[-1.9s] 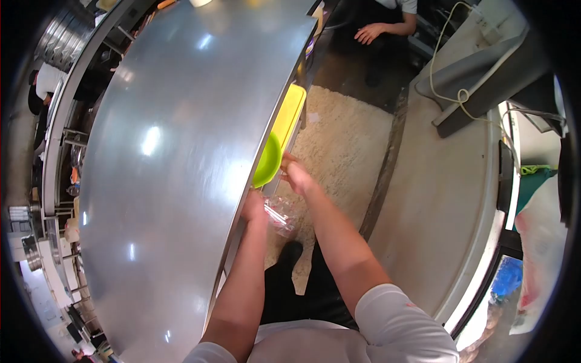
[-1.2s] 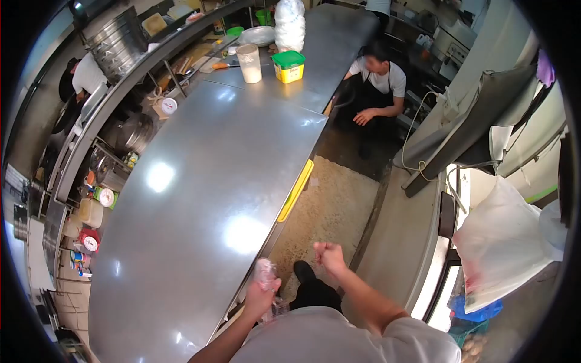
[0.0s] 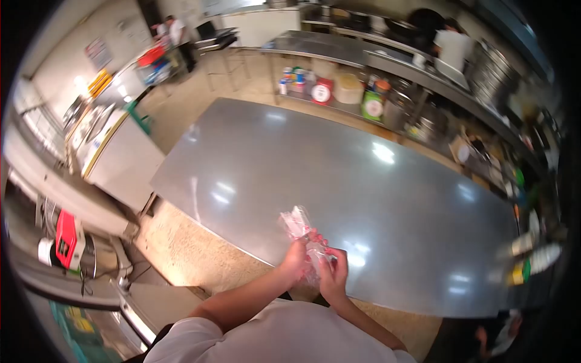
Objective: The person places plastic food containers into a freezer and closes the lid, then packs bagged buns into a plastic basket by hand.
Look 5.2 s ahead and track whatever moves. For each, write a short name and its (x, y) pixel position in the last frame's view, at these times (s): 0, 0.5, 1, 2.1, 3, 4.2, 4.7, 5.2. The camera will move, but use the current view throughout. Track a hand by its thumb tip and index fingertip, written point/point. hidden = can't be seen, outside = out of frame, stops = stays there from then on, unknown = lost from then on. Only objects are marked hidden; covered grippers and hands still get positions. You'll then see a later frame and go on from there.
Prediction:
bundle of clear plastic bags: (302, 236) (211, 190) (166, 191) (125, 143) (156, 84) (178, 54) (167, 56) (160, 59)
left hand: (313, 230)/(319, 238) (217, 187)/(215, 195) (160, 175)/(159, 178) (117, 145)/(123, 131) (149, 86)/(154, 76) (173, 54)/(174, 51) (163, 56)/(165, 52) (158, 58)/(159, 55)
right hand: (322, 258)/(326, 253) (204, 203)/(209, 202) (182, 167)/(188, 175) (132, 118)/(123, 123) (162, 64)/(157, 68) (176, 49)/(174, 52) (167, 53)/(164, 55) (160, 55)/(158, 57)

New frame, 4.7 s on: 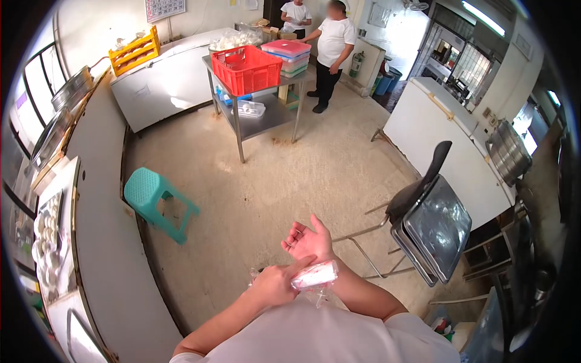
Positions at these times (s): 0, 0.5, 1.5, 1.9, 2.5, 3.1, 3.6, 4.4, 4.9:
bundle of clear plastic bags: (310, 277) (267, 218) (227, 103) (204, 78) (235, 53) (236, 66) (239, 62) stops
white chest freezer lid: (192, 44) (192, 44) (192, 44) (192, 44) (192, 44) (192, 44) (192, 44) (202, 40) (199, 27)
left hand: (297, 287)/(314, 258) (259, 217)/(268, 189) (234, 89)/(234, 89) (208, 64)/(209, 67) (221, 56)/(223, 57) (199, 56)/(201, 57) (197, 51)/(198, 52) (200, 45)/(203, 47) (195, 23)/(199, 25)
right hand: (312, 215)/(297, 226) (271, 159)/(259, 167) (241, 94)/(237, 99) (209, 73)/(210, 76) (236, 49)/(236, 49) (234, 59)/(240, 58) (198, 46)/(200, 45) (199, 40)/(201, 40) (201, 38)/(203, 39)

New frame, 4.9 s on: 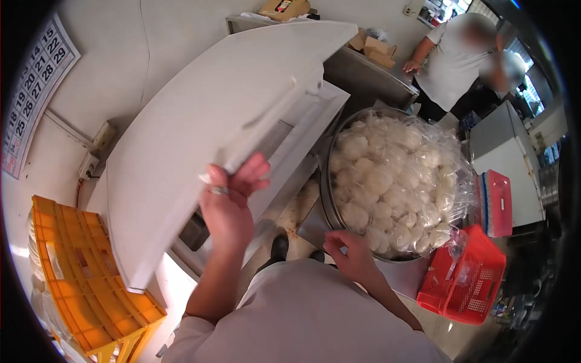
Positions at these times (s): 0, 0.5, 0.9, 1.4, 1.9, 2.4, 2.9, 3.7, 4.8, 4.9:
white chest freezer lid: (209, 132) (142, 71) (104, 120) stops
left hand: (207, 163)/(241, 163) (82, 37)/(116, 12) (134, 91)/(155, 72) (251, 199)/(248, 195) (251, 202)/(249, 199) (254, 196)/(252, 194) (239, 161)/(239, 164) (260, 158)/(253, 170) (255, 153)/(260, 157) (254, 151)/(260, 154)
right hand: (328, 245)/(330, 236) (322, 237)/(324, 227) (316, 234)/(318, 224) (306, 239)/(307, 230) (323, 245)/(323, 235) (308, 223)/(307, 217) (264, 152)/(270, 138) stops

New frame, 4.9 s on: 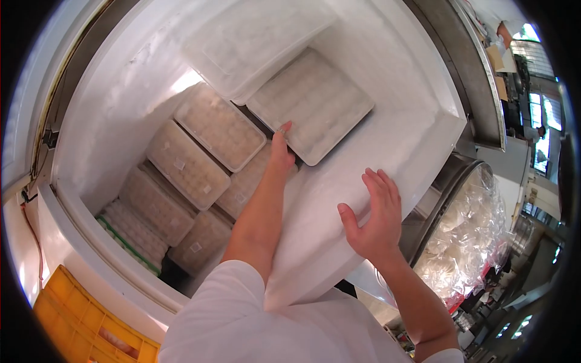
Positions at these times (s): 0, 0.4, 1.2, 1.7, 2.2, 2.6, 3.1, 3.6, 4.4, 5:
frosted translucent food container: (310, 106) (312, 113) (235, 185) (185, 167) (189, 154) (202, 179) stops
pink-lidded container with white label: (488, 261) (488, 261) (488, 261) (488, 261) (488, 261) (488, 261) (488, 261) (488, 261) (488, 267) (491, 274)
left hand: (291, 121)/(293, 120) (298, 134)/(299, 132) (213, 216)/(214, 201) (164, 198)/(171, 189) (160, 189)/(150, 190) (189, 156)/(173, 145) (425, 307)/(430, 298) (432, 342)/(439, 338) (482, 277)/(479, 267) (489, 279)/(487, 272)
right hand: (346, 207)/(367, 176) (348, 209)/(370, 178) (354, 211)/(376, 183) (352, 211)/(372, 182) (354, 211)/(374, 181) (357, 215)/(381, 186) (432, 350)/(447, 331) (433, 348)/(442, 340) (485, 277)/(482, 276) (490, 282)/(485, 281)

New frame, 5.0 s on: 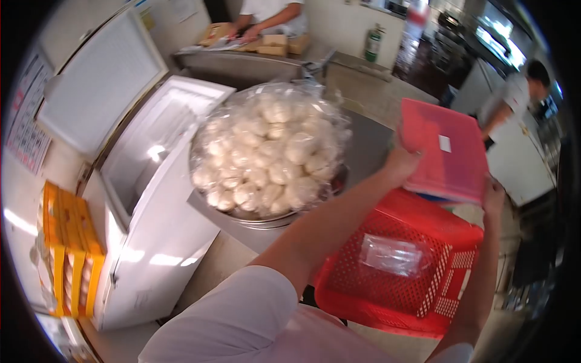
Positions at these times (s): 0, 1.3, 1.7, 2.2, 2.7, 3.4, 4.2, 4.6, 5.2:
pink-lidded container with white label: (443, 148) (114, 227) (108, 222) (108, 223) (106, 221) stops
stacked orange crates of buns: (68, 252) (66, 261) (66, 257) (64, 253) (61, 244) (71, 219) stops
blue-topped stack of food containers: (431, 197) (431, 197) (431, 197) (431, 197) (431, 197) (431, 197) (437, 164) (432, 161) (429, 156)
left hand: (422, 148)/(417, 148) (90, 250)/(83, 262) (87, 247)/(84, 248) (88, 252)/(87, 254) (92, 257)/(90, 262) (256, 223)/(256, 205) (429, 155)/(406, 166) (419, 140)/(407, 149) (412, 141)/(401, 148)
right hand: (489, 173)/(488, 185) (113, 215)/(118, 213) (107, 207)/(112, 206) (108, 211)/(112, 210) (108, 209)/(124, 198) (382, 157)/(407, 142) (470, 173)/(461, 181) (463, 173)/(449, 179) (458, 166)/(449, 174)

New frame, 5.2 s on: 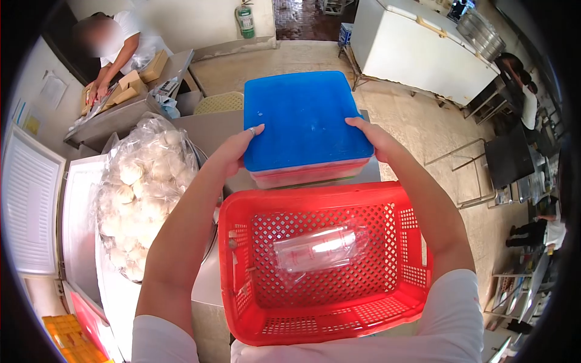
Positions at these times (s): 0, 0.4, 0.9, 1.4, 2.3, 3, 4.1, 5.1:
blue-topped stack of food containers: (306, 124) (303, 113) (161, 98) (40, 219) (77, 217) (102, 218) (120, 215) (97, 213)
left hand: (263, 125)/(263, 134) (258, 113)/(264, 117) (94, 120)/(127, 107) (27, 234)/(36, 221) (77, 235)/(86, 232) (102, 236)/(110, 235) (120, 229)/(127, 227) (92, 216)/(96, 221)
right hand: (348, 119)/(346, 130) (358, 109)/(345, 112) (265, 58)/(266, 63) (31, 203)/(41, 196) (68, 201)/(75, 200) (95, 199)/(102, 197) (91, 208)/(94, 199) (53, 201)/(52, 185)

